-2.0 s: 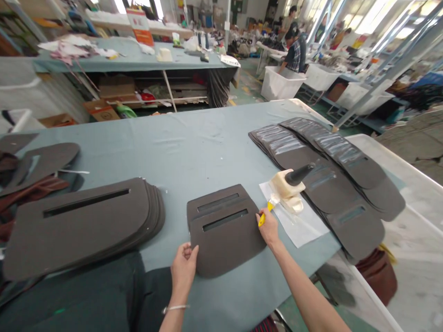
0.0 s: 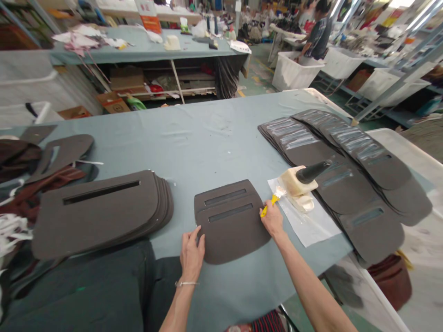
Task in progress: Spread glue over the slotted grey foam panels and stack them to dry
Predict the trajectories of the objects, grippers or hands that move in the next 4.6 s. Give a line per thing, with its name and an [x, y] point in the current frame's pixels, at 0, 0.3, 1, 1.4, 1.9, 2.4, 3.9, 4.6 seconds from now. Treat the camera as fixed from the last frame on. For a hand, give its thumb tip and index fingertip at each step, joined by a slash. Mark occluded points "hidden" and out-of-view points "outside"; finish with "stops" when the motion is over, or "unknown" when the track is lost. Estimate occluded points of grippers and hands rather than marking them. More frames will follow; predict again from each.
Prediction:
yellow-handled glue brush: [271, 203] [268, 195] [257, 176] [245, 152] [254, 170] [202, 232] [258, 169] [276, 211]
slotted grey foam panel: [233, 230] [233, 230] [227, 208] [220, 183] [217, 173] stops
slotted grey foam panel: [226, 196] [226, 196] [218, 177] [211, 157] stops
dark green fabric piece: hidden hidden hidden hidden [78, 296] outside [222, 196] [224, 194]
left hand: [202, 236]/[200, 227] [199, 223]/[192, 220] [196, 198]/[187, 189] [193, 174]/[185, 167] [178, 245]/[176, 236] [141, 297]/[145, 293] [198, 182]/[194, 179] [252, 201]/[248, 200]
right hand: [264, 210]/[265, 206] [259, 203]/[262, 199] [247, 184]/[249, 180] [237, 162]/[238, 157] [243, 178]/[247, 179] [190, 248]/[197, 241] [253, 177]/[251, 174] [271, 209]/[269, 210]

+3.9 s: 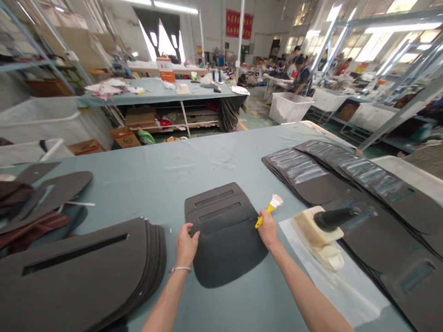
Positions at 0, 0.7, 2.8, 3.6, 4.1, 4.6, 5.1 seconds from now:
yellow-handled glue brush: [268, 211] [315, 314] [257, 303] outside [114, 272] outside outside
dark green fabric piece: [227, 249] [233, 240] stops
left hand: [198, 231]/[193, 225] [273, 287]/[265, 279] outside outside outside outside outside
right hand: [263, 221]/[259, 217] [308, 314]/[303, 308] [251, 309]/[255, 289] outside [107, 270]/[118, 273] outside outside

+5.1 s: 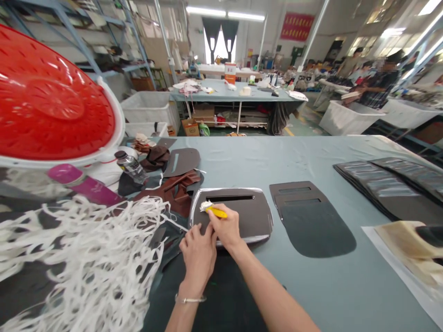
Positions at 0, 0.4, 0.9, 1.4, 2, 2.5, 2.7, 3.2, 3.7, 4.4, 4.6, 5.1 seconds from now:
yellow-handled glue brush: [214, 211] [219, 201] [286, 209] [289, 215] [371, 231] [373, 222] [373, 219] [362, 204] [351, 202] [349, 203] [347, 203] [345, 202]
slotted grey foam panel: [232, 214] [232, 214] [232, 214] [233, 219] [315, 247] [331, 244] [342, 244] [337, 232] [333, 226] [334, 227] [335, 227] [337, 225]
left hand: [214, 234]/[213, 224] [214, 232]/[213, 221] [243, 215]/[243, 212] [280, 207]/[275, 208] [305, 227]/[308, 221] [322, 226]/[322, 220] [314, 225]/[312, 221] [310, 228]/[303, 231] [302, 227]/[292, 221] [297, 227]/[290, 221] stops
right hand: [215, 210]/[213, 208] [225, 199]/[223, 199] [282, 208]/[277, 203] [284, 212]/[279, 212] [364, 226]/[361, 229] unknown

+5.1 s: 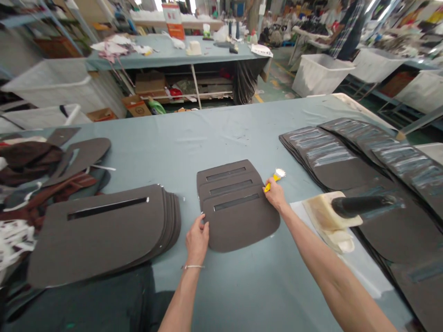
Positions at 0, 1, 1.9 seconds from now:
yellow-handled glue brush: [273, 181] [279, 183] [278, 215]
slotted grey foam panel: [239, 219] [224, 225] [224, 225]
dark green fabric piece: [87, 304] [87, 304] [236, 243]
left hand: [207, 224]/[204, 215] [176, 280]/[165, 264] [224, 266]/[222, 246]
right hand: [265, 188]/[266, 185] [263, 192]/[267, 190] [265, 227]/[267, 224]

